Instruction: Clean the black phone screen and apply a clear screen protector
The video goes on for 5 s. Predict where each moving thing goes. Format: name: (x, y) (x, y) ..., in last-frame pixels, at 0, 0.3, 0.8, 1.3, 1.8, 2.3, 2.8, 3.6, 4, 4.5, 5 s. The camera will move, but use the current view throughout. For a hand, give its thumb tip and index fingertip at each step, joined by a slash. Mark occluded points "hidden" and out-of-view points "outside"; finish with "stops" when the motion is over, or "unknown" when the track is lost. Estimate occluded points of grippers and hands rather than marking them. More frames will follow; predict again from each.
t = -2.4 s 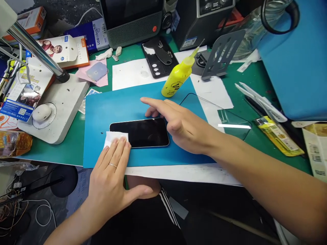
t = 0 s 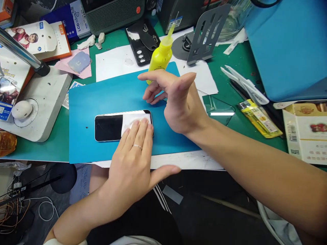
white cleaning wipe: (135, 121) (137, 118) (134, 119) (131, 119) (113, 127) (98, 118) (90, 128) (99, 122) (108, 126) (115, 114) (94, 133)

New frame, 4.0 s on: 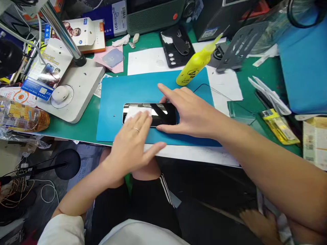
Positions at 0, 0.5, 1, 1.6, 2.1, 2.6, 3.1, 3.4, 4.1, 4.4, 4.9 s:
white cleaning wipe: (138, 114) (144, 104) (125, 117) (138, 114) (155, 108) (163, 99) (163, 109) (140, 104) (136, 117) (136, 114) (136, 111)
left hand: (167, 144)/(152, 114) (174, 133)/(156, 105) (149, 148)/(141, 119) (159, 140)/(154, 117) (175, 137)/(168, 114) (189, 129)/(172, 104) (195, 140)/(177, 112) (159, 130)/(147, 106) (167, 148)/(145, 117) (169, 142)/(145, 113) (168, 139)/(146, 111)
right hand: (156, 125)/(154, 84) (159, 130)/(160, 82) (169, 128)/(158, 92) (170, 124)/(155, 89) (174, 97)/(158, 80) (181, 86)/(167, 73) (175, 91)/(163, 81) (170, 94)/(159, 78) (171, 96)/(156, 83) stops

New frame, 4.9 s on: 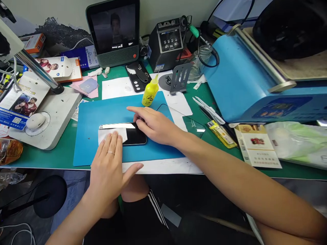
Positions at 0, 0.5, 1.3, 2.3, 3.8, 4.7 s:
white cleaning wipe: (112, 135) (113, 127) (129, 130) (134, 135) (137, 132) (138, 133)
left hand: (141, 159)/(122, 133) (140, 155)/(121, 131) (159, 165)/(137, 133) (164, 166)/(143, 137) (174, 165)/(150, 132) (163, 168)/(146, 136)

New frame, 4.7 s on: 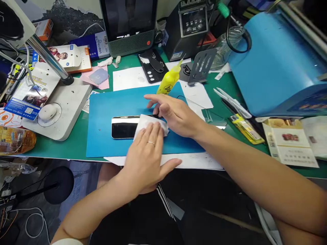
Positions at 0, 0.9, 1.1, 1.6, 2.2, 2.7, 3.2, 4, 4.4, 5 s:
white cleaning wipe: (151, 125) (146, 123) (141, 127) (150, 121) (148, 119) (135, 122) (130, 115) (133, 115) (130, 118) (133, 120)
left hand: (179, 161)/(160, 128) (177, 153)/(154, 125) (170, 158)/(151, 130) (184, 148)/(157, 120) (180, 144)/(155, 118) (167, 141)/(143, 117) (152, 130)/(133, 112) (158, 130)/(138, 111) (158, 133)/(141, 115) (166, 135)/(142, 116)
right hand: (160, 105)/(142, 99) (165, 106)/(142, 101) (166, 105)/(142, 101) (164, 106)/(141, 101) (166, 105)/(142, 102) (166, 104)/(142, 101) (170, 100)/(143, 98) (170, 101)/(142, 97) (171, 102)/(143, 98) (175, 103)/(147, 99)

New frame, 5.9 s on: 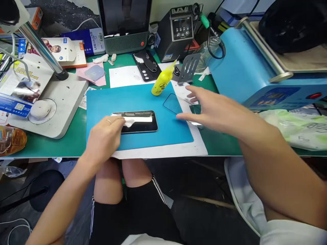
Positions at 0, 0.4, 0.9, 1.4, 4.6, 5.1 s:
white cleaning wipe: (126, 122) (101, 100) (97, 102) stops
clear black-edged screen protector: (185, 111) (186, 107) (220, 70) (201, 83) (147, 131) (146, 131)
left hand: (118, 121)/(125, 122) (118, 92)/(110, 86) (151, 131)/(156, 80) (154, 124)/(148, 93) (122, 132)/(119, 123) (122, 133)/(118, 124)
right hand: (174, 116)/(184, 87) (176, 113)/(176, 86) (186, 102)/(205, 42) (173, 111)/(193, 55) unknown

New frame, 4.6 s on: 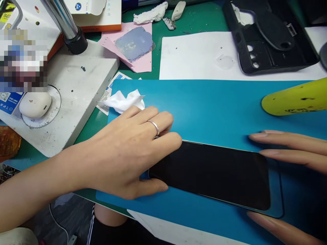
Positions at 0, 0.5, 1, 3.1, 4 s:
clear black-edged screen protector: (215, 178) (211, 177) (210, 170) (212, 171) (205, 164)
left hand: (166, 178)/(160, 153) (165, 180)/(159, 155) (165, 176)/(166, 150) (164, 181)/(165, 148) (165, 181)/(173, 135)

